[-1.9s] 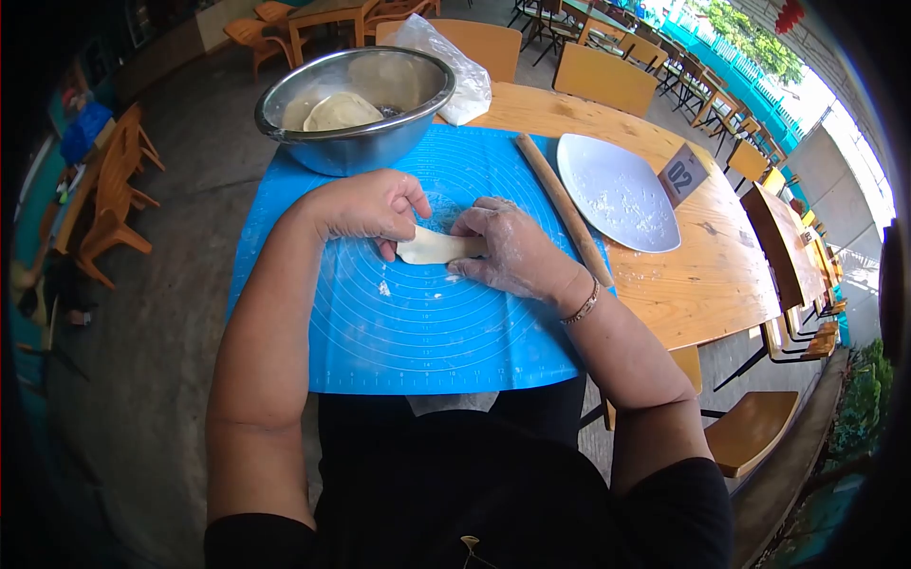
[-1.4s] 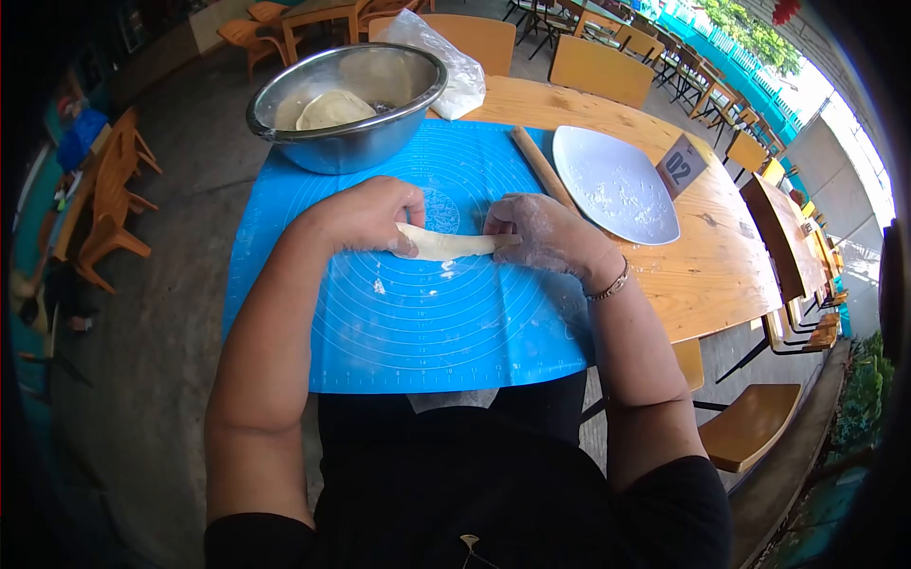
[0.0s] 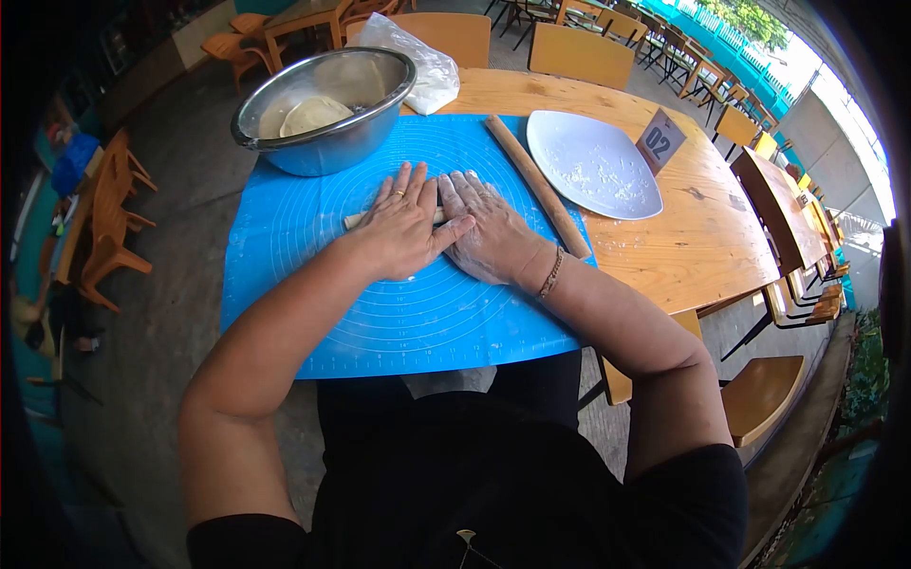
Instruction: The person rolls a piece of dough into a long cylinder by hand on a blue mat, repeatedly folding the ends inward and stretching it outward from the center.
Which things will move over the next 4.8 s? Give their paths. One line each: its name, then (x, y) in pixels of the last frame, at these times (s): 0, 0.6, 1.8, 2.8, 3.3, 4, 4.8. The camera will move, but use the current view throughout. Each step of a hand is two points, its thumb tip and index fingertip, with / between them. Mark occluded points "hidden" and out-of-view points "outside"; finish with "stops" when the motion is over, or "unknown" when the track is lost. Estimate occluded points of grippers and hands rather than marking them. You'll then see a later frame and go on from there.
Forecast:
long strip of pale dough: (437, 216) (437, 218) (442, 245) (428, 248) (429, 242) (428, 246) (407, 251)
left hand: (469, 225)/(427, 172) (460, 232)/(421, 178) (408, 250)/(402, 219) (424, 232)/(419, 214) (412, 256)/(411, 239) (407, 251)/(400, 247) (380, 262)/(380, 244)
right hand: (442, 227)/(447, 177) (446, 232)/(455, 180) (485, 253)/(477, 222) (437, 236)/(439, 224) (447, 232)/(445, 227) (455, 252)/(452, 240) (430, 256)/(430, 249)

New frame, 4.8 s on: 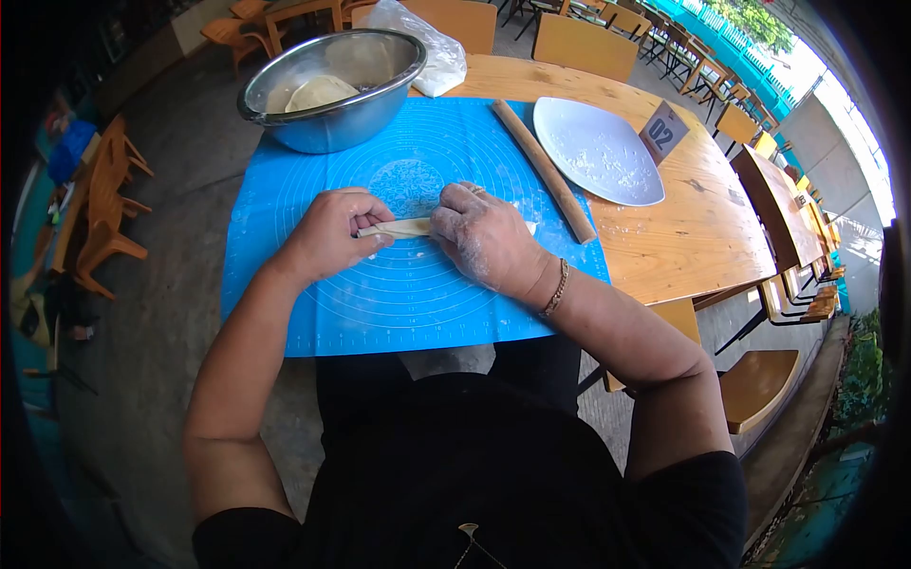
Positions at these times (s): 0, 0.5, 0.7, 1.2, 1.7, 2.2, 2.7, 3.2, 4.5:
long strip of pale dough: (416, 228) (497, 214) (499, 214) (376, 232) (374, 222) (482, 216) (399, 232) stops
left hand: (388, 238)/(388, 221) (391, 238)/(389, 214) (390, 229)/(386, 219) (387, 244)/(387, 220) (378, 231)/(388, 212) (381, 219)/(384, 201) (377, 222)/(386, 194) (382, 227)/(388, 202) (391, 235)/(394, 210)
right hand: (440, 233)/(440, 225) (393, 231)/(396, 224) (394, 213)/(394, 206) (397, 228)/(398, 223) (385, 236)/(386, 229) (386, 255)/(377, 246) (409, 236)/(415, 222) (406, 245)/(411, 225) (415, 245)/(410, 226)

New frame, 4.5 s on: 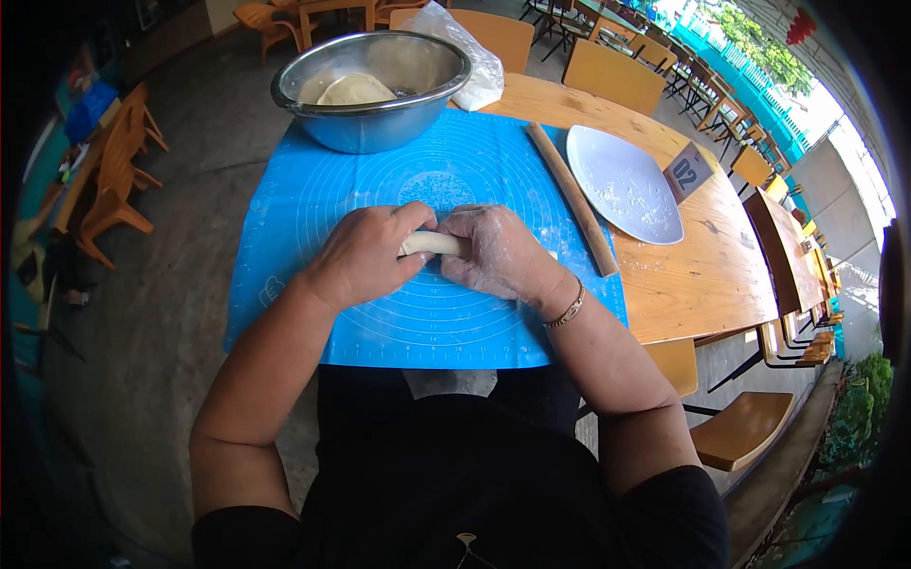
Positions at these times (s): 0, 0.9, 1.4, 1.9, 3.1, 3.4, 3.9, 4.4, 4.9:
long strip of pale dough: (434, 243) (457, 246) (457, 244) (462, 237) (467, 241) (464, 238) (458, 228) (452, 222) (442, 237)
left hand: (420, 248)/(427, 223) (407, 253)/(391, 240) (438, 255)/(442, 214) (450, 252)/(444, 222) (450, 242)/(450, 235) (448, 248)/(448, 234) (428, 238)/(443, 213) (416, 223)/(426, 204) (394, 215)/(394, 211)
right hand: (444, 261)/(440, 241) (500, 213)/(493, 194) (483, 231)/(472, 212) (477, 227)/(478, 217) (480, 250)/(477, 226) (484, 241)/(477, 230) (497, 229)/(480, 217) (492, 227)/(479, 213) (501, 217)/(497, 220)

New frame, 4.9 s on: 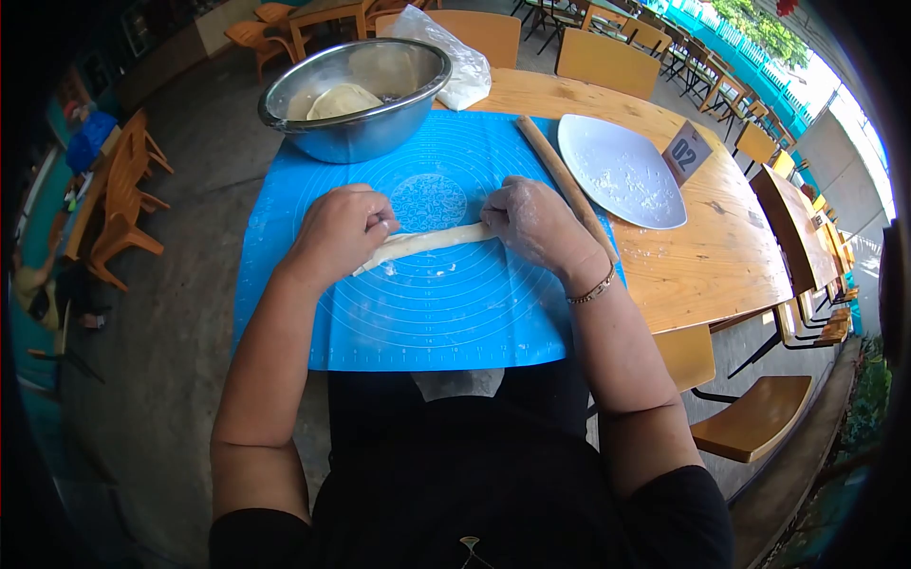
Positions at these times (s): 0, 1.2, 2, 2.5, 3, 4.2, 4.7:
left hand: (385, 221)/(385, 217) (413, 257)/(413, 238) (474, 314)/(438, 231) (436, 283)/(406, 214) (425, 245)/(430, 218) (409, 249)/(411, 232) (434, 239)/(430, 232)
right hand: (492, 214)/(489, 217) (481, 241)/(467, 229) (455, 274)/(448, 223) (482, 237)/(485, 195) (449, 238)/(442, 222) (489, 235)/(476, 214) (450, 237)/(451, 230)

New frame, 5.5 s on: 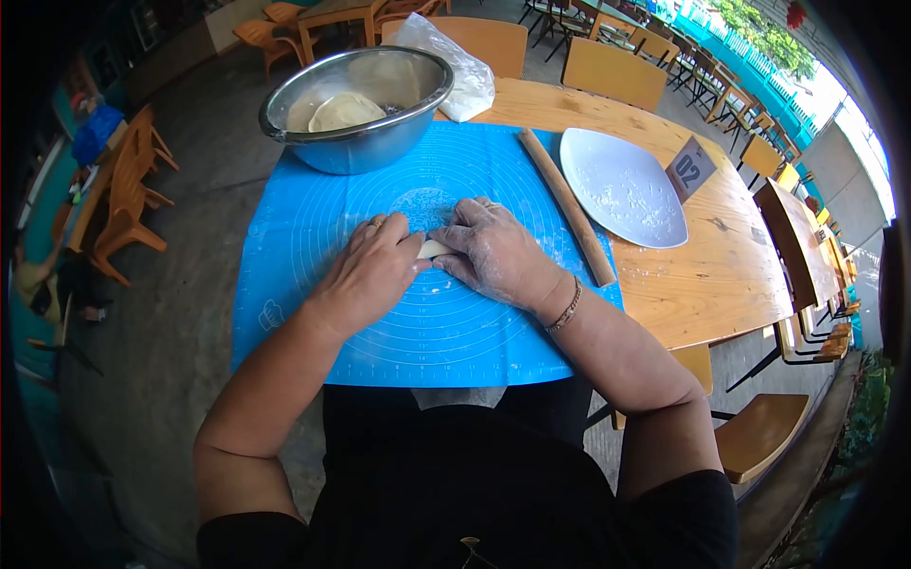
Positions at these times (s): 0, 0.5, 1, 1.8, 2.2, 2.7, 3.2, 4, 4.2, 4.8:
long strip of pale dough: (433, 249) (427, 249) (416, 253) (445, 256) (437, 257) (424, 263) (420, 267) (435, 272) (441, 270) (453, 275)
left hand: (420, 261)/(420, 236) (392, 266)/(397, 238) (350, 284)/(348, 252) (423, 266)/(422, 247) (420, 271)/(414, 251) (413, 280)/(401, 261) (417, 288)/(410, 263) (416, 285)/(415, 265) (426, 280)/(423, 250) (440, 289)/(436, 268)
right hand: (440, 259)/(436, 236) (445, 253)/(442, 231) (454, 257)/(447, 228) (473, 261)/(464, 243) (477, 262)/(468, 240) (444, 270)/(441, 252) (436, 274)/(437, 258) (460, 287)/(464, 262) (480, 280)/(483, 250) (481, 290)/(483, 252)

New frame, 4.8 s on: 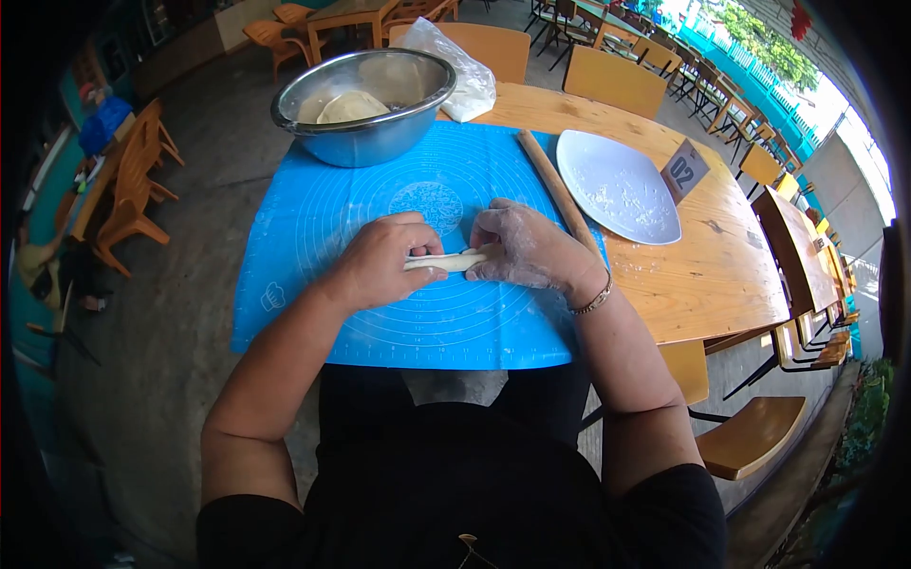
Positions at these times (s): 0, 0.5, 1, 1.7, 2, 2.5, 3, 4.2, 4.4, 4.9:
long strip of pale dough: (450, 262) (455, 261) (470, 250) (471, 246) (477, 244) (479, 245) (484, 221) (473, 232) (456, 243) (442, 246)
left hand: (437, 275)/(434, 254) (448, 277)/(447, 246) (467, 268)/(465, 241) (473, 255)/(476, 234) (471, 253)/(471, 241) (475, 248)/(471, 239) (480, 242)/(479, 231) (475, 263)/(472, 238) (424, 274)/(422, 251) (424, 257)/(423, 226)
right hand: (476, 277)/(479, 242) (478, 274)/(485, 249) (481, 256)/(486, 237) (487, 251)/(497, 238) (484, 248)/(493, 233) (488, 262)/(496, 240) (491, 220)/(495, 209) (499, 192)/(502, 194) (497, 200)/(501, 206) (462, 225)/(464, 211)

